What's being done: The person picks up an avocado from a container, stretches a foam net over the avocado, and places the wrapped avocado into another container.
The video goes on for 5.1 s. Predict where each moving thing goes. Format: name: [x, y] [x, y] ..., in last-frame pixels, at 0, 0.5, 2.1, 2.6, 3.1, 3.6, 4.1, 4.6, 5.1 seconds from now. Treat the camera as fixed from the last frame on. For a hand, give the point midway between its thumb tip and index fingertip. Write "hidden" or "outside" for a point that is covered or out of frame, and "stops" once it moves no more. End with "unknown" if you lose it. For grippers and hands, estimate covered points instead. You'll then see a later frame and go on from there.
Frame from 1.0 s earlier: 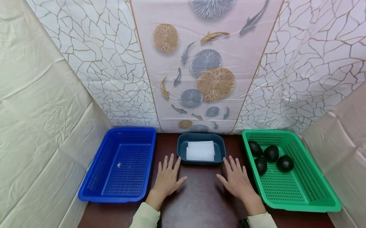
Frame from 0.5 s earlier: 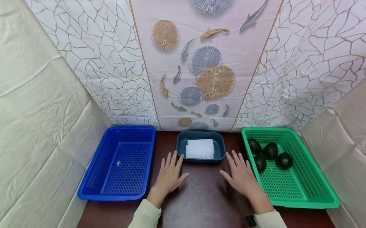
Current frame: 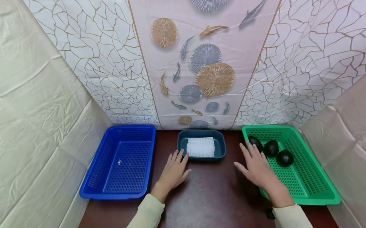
dark green avocado: [285, 158] [285, 158] [283, 154] [282, 154] [282, 156] [284, 155] [286, 149] [279, 140] [266, 137]
right hand: [240, 152] [256, 146] [285, 149] [285, 151] [283, 158] [285, 160] [290, 146] [280, 137] [267, 136]

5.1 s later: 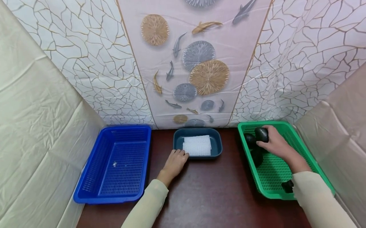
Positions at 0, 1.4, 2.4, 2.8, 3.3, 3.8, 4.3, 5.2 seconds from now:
dark green avocado: [262, 134] [218, 167] [215, 174] [215, 175] [214, 174] [217, 173] stops
left hand: [189, 156] [189, 156] [189, 156] [189, 156] [189, 156] [189, 156] [191, 153] [195, 146]
right hand: [262, 133] [221, 166] [219, 173] [217, 173] [216, 171] [217, 170] [215, 162] [210, 146]

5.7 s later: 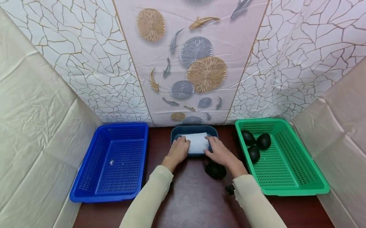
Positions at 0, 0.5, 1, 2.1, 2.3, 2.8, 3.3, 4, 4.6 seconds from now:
white foam net sleeve: [196, 142] [196, 142] [197, 142] [201, 145] [202, 145] [205, 144] [205, 148] [201, 151] [206, 148]
left hand: [191, 145] [192, 144] [192, 141] [196, 140] [197, 139] [207, 139] [206, 139] [201, 135] [209, 145]
right hand: [208, 143] [210, 142] [213, 141] [215, 142] [216, 142] [213, 143] [212, 147] [214, 156] [213, 149]

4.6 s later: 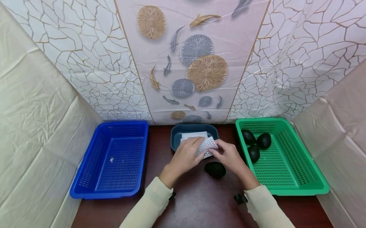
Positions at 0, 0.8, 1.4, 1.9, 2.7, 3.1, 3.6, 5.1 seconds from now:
dark green avocado: [215, 169] [215, 169] [215, 169] [215, 169] [215, 169] [215, 169] [215, 169] [218, 154]
white foam net sleeve: [206, 147] [200, 154] [201, 154] [201, 150] [199, 147] [195, 146] stops
left hand: [208, 143] [202, 141] [201, 143] [205, 145] [201, 147] [198, 145] stops
right hand: [213, 148] [213, 156] [215, 153] [214, 150] [217, 151] [219, 157] [220, 163] [221, 152]

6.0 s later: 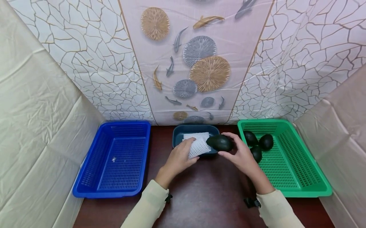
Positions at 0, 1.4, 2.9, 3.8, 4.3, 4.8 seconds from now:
dark green avocado: [220, 143] [212, 150] [205, 156] [206, 154] [204, 154] [196, 150]
white foam net sleeve: [198, 147] [201, 151] [204, 156] [206, 153] [204, 154] [197, 150]
left hand: [201, 148] [205, 150] [209, 153] [208, 152] [206, 151] [198, 148]
right hand: [224, 142] [216, 148] [210, 154] [210, 151] stops

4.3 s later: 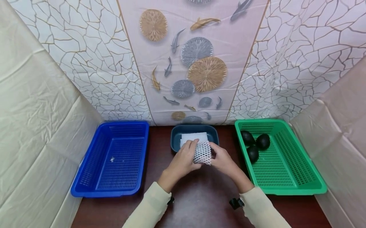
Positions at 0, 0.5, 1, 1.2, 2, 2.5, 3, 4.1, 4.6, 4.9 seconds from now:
dark green avocado: [202, 153] [194, 149] [175, 139] [170, 137] [144, 132] [133, 134] [125, 134] [117, 139] stops
white foam net sleeve: [202, 153] [194, 149] [177, 139] [172, 137] [146, 131] [134, 133] [127, 133] [118, 138] stops
left hand: [204, 150] [196, 147] [181, 139] [174, 138] [148, 132] [137, 135] [129, 134] [120, 141] stops
right hand: [206, 149] [207, 149] [195, 155] [189, 158] [162, 168] [150, 174] [148, 177] stops

